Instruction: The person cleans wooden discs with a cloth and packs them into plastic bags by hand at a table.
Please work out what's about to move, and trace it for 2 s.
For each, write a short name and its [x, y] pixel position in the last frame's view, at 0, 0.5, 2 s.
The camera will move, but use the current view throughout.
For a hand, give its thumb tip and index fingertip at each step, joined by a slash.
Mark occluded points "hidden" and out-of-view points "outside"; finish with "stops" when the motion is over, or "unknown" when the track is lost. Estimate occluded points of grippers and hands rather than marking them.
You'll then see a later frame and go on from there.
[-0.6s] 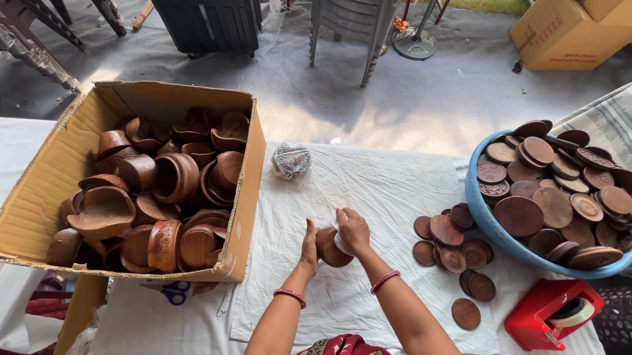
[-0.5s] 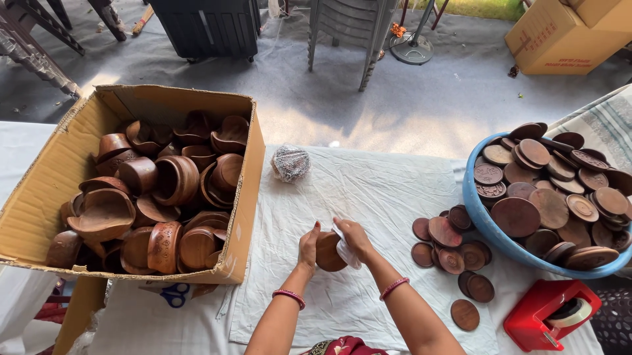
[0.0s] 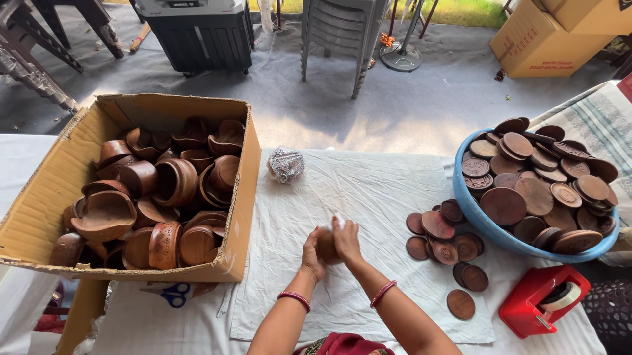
small wooden bowl: [328, 246] [320, 232] [324, 237]
small white cloth: [340, 222] [324, 228] [328, 223]
left hand: [317, 228]/[326, 228] [304, 219]/[327, 219] [316, 217]/[334, 215]
right hand: [332, 222]/[337, 225] [314, 249]/[321, 229] [333, 239]/[328, 231]

